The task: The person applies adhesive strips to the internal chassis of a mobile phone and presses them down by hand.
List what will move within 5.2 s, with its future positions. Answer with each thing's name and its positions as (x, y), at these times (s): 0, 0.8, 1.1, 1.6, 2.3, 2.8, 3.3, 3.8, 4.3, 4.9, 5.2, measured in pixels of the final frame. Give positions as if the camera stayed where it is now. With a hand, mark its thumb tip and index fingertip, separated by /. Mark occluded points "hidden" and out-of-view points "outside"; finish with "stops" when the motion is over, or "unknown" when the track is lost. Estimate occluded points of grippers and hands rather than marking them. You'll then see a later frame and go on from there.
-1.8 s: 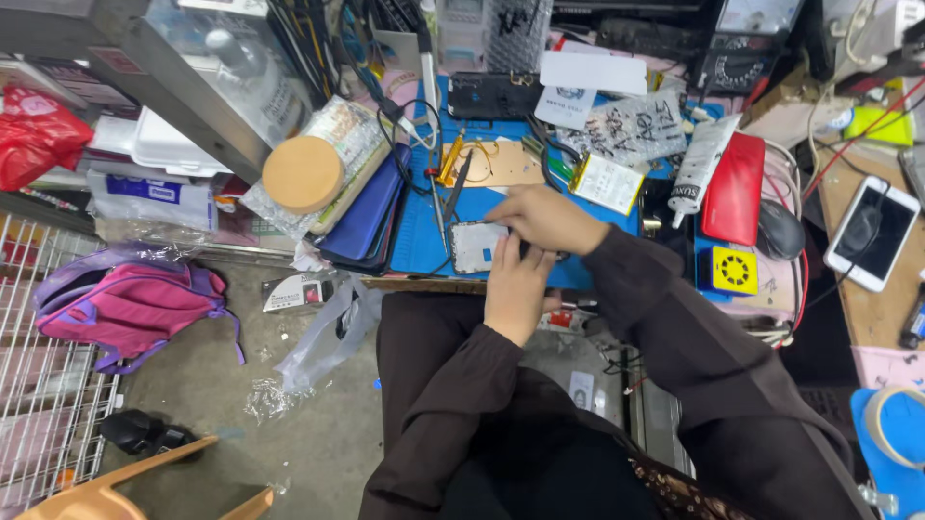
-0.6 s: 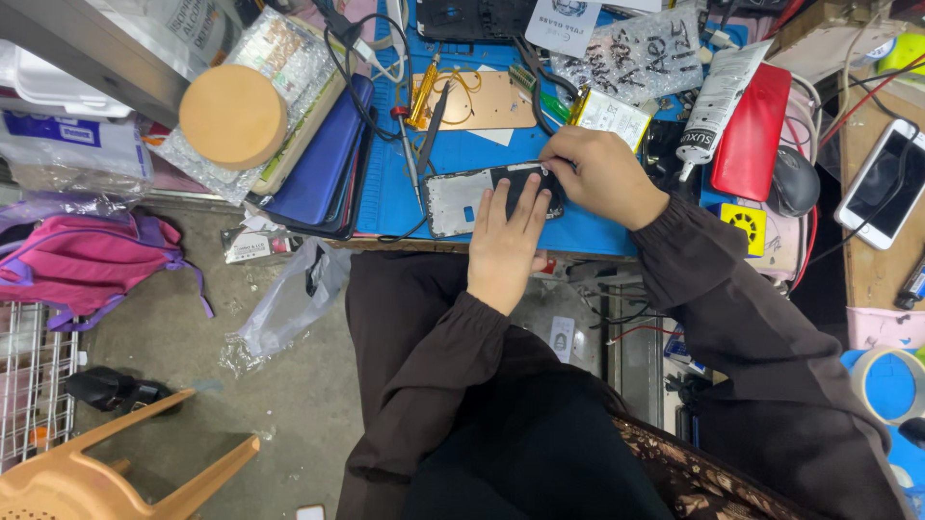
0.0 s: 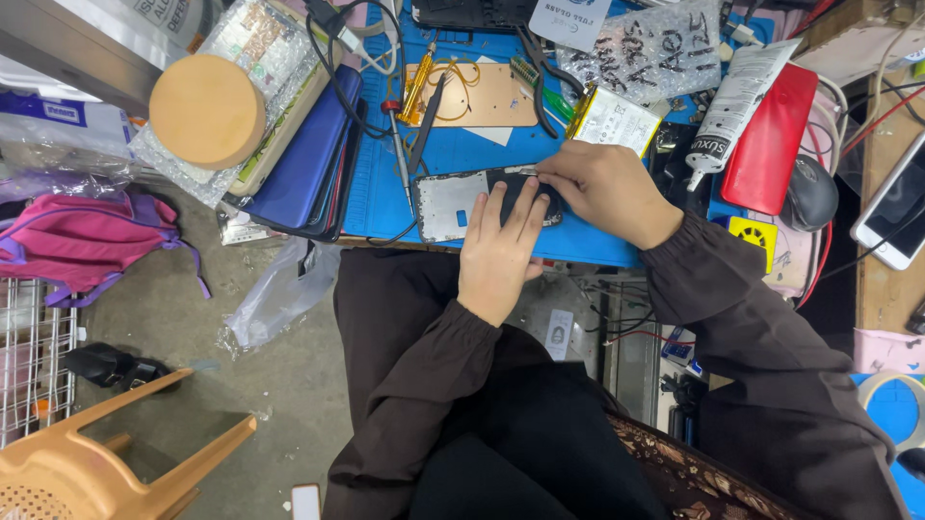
phone chassis with silver and black panels: (488, 202) (490, 202) (491, 204) (494, 198) (494, 194) (494, 191) (494, 188) (510, 181) (513, 179) (514, 190) (513, 195)
small thin metal blade: hidden hidden hidden hidden hidden hidden hidden hidden (594, 163) (575, 178) (579, 185)
left hand: (533, 269)/(544, 195) (531, 267)/(544, 195) (534, 267)/(545, 195) (541, 263)/(550, 192) (539, 261)/(549, 187) (537, 253)/(547, 186) (539, 251)/(543, 186) (481, 224)/(487, 188) (505, 223)/(493, 181) (533, 259)/(544, 188) (535, 269)/(547, 193)
right hand: (551, 180)/(542, 170) (547, 172)/(534, 161) (556, 182)/(543, 163) (561, 184)/(545, 162) (549, 177)/(535, 159) (543, 170)/(528, 157) (526, 150)/(518, 127) (558, 135)/(559, 132) (594, 178)/(611, 150) (599, 208)/(589, 186) (605, 217)/(594, 194)

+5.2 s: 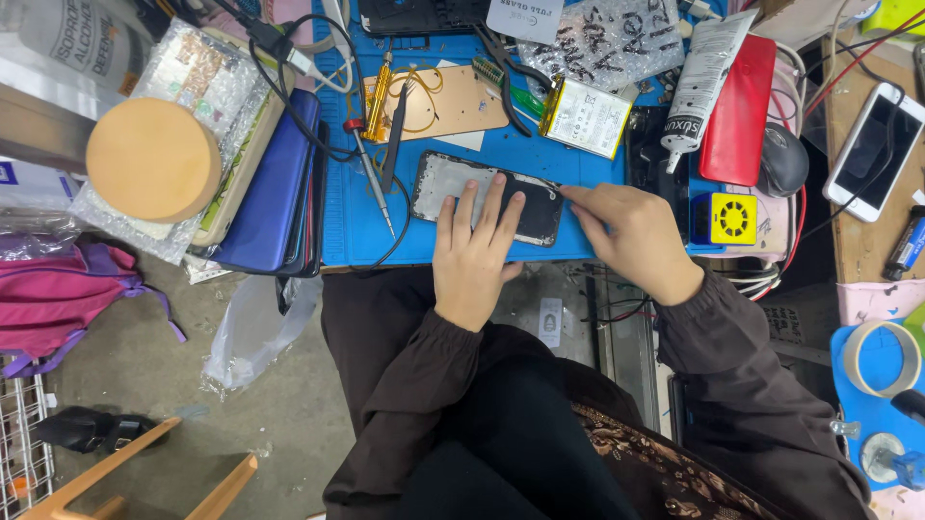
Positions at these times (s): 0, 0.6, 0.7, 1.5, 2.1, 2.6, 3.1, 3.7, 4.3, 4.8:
small thin metal blade: (551, 183) (537, 182) (548, 185) (509, 173) hidden hidden hidden (512, 167) (496, 166) (488, 164)
right hand: (580, 213)/(567, 191) (578, 216)/(555, 188) (576, 214)/(555, 187) (551, 205)/(530, 180) (543, 199)/(520, 173) (539, 194)/(515, 167) (534, 191)/(510, 167) (540, 184)/(526, 169) (531, 185)/(509, 163) (533, 184)/(507, 162)

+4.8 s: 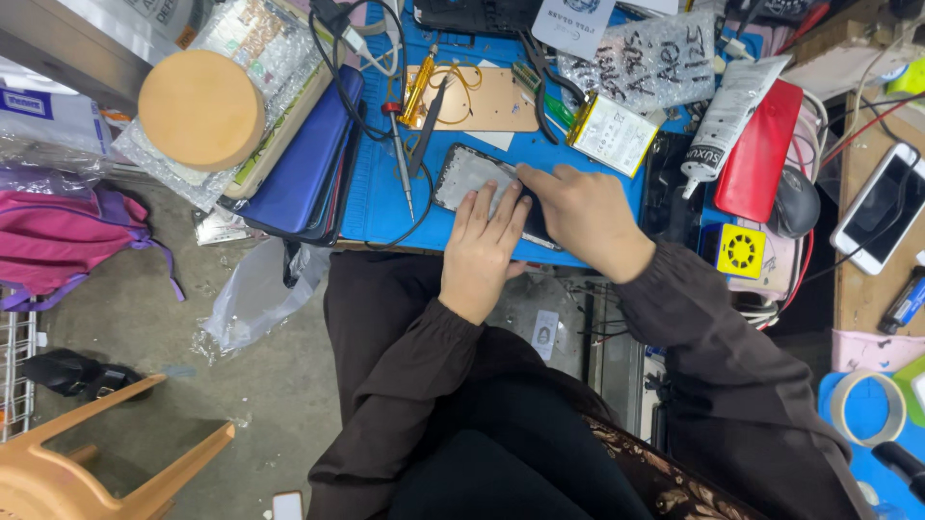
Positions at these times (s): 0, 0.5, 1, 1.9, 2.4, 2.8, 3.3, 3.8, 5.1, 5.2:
right hand: (551, 195)/(529, 170) (544, 196)/(525, 171) (538, 196)/(519, 168) (532, 186)/(513, 160) (533, 187)/(514, 161) (534, 182)/(516, 161) (540, 183)/(522, 163) (536, 182)/(519, 162) (528, 176)/(509, 157) (529, 177)/(512, 157)

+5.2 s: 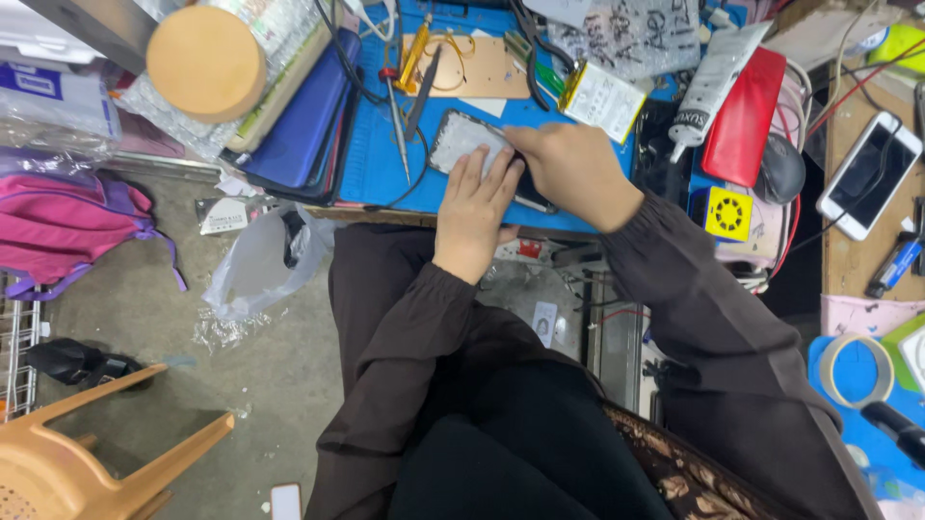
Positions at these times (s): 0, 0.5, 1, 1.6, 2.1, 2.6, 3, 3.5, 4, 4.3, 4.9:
right hand: (523, 153)/(507, 133) (527, 158)/(509, 133) (518, 151)/(501, 126) (524, 156)/(505, 134) (514, 149)/(495, 125) (512, 149)/(494, 124) (511, 151)/(493, 126) (497, 138)/(485, 115) (507, 136)/(477, 109) (553, 123)/(549, 96) (544, 150)/(549, 134)

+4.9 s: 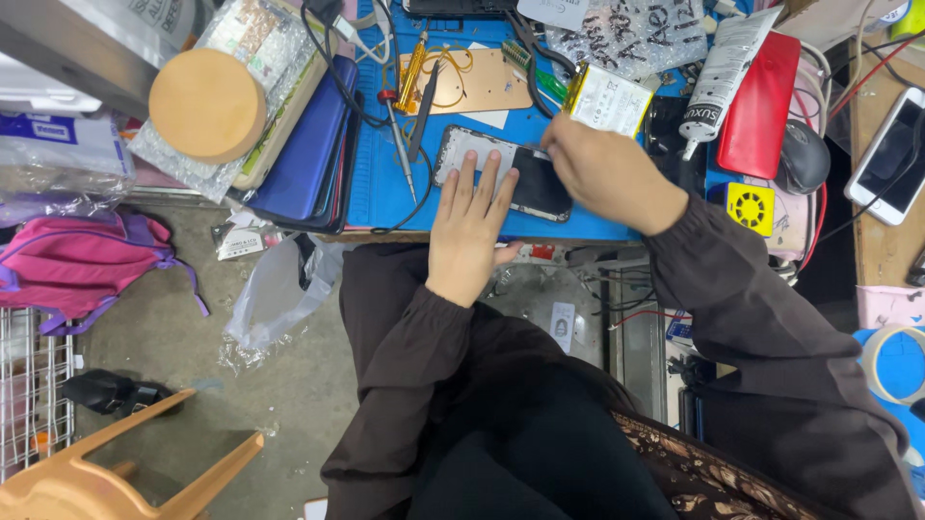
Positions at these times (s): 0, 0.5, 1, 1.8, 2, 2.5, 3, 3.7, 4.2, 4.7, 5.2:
phone chassis with silver and black panels: (504, 173) (511, 189) (513, 193) (512, 191) (511, 189) (515, 183) (515, 179) stops
left hand: (515, 251)/(513, 167) (519, 262)/(520, 182) (519, 261)/(522, 185) (520, 263)/(521, 185) (520, 263)/(520, 188) (521, 257)/(522, 180) (523, 254)/(523, 176) stops
right hand: (550, 154)/(553, 138) (548, 179)/(540, 166) (548, 181)/(537, 170) (536, 172)/(522, 158) (526, 169)/(514, 157) (524, 157)/(510, 138) (549, 174)/(530, 152) (539, 165)/(525, 147) (537, 166)/(524, 147) (534, 160)/(520, 142) (533, 157)/(520, 142)

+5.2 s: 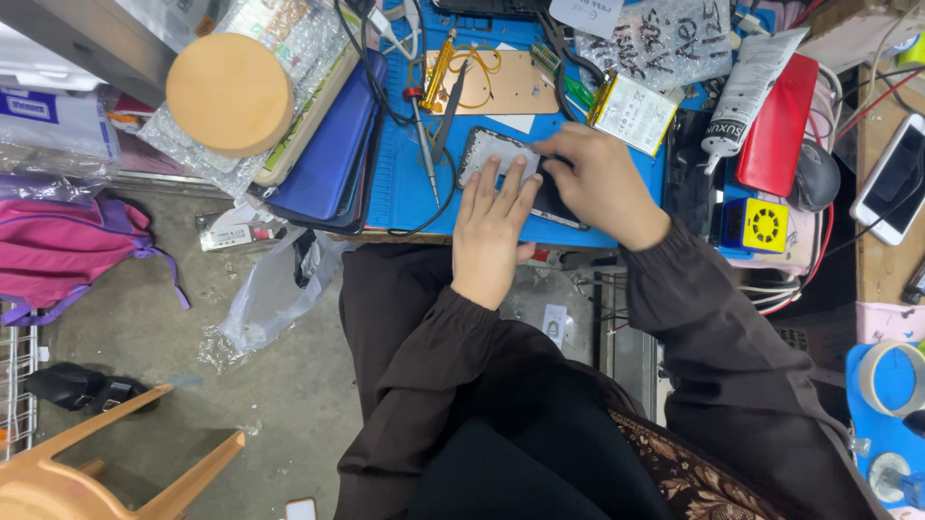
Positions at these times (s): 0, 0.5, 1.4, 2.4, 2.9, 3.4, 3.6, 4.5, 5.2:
small thin metal blade: (526, 146) (517, 142) (514, 139) hidden hidden (577, 157) (562, 157) hidden (514, 140)
right hand: (548, 164)/(537, 147) (541, 159)/(529, 144) (531, 157)/(518, 143) (532, 155)/(518, 142) (515, 142)/(497, 127) (597, 174)/(588, 153) (578, 175)/(572, 156) (544, 158)/(537, 148) (534, 151)/(530, 143)

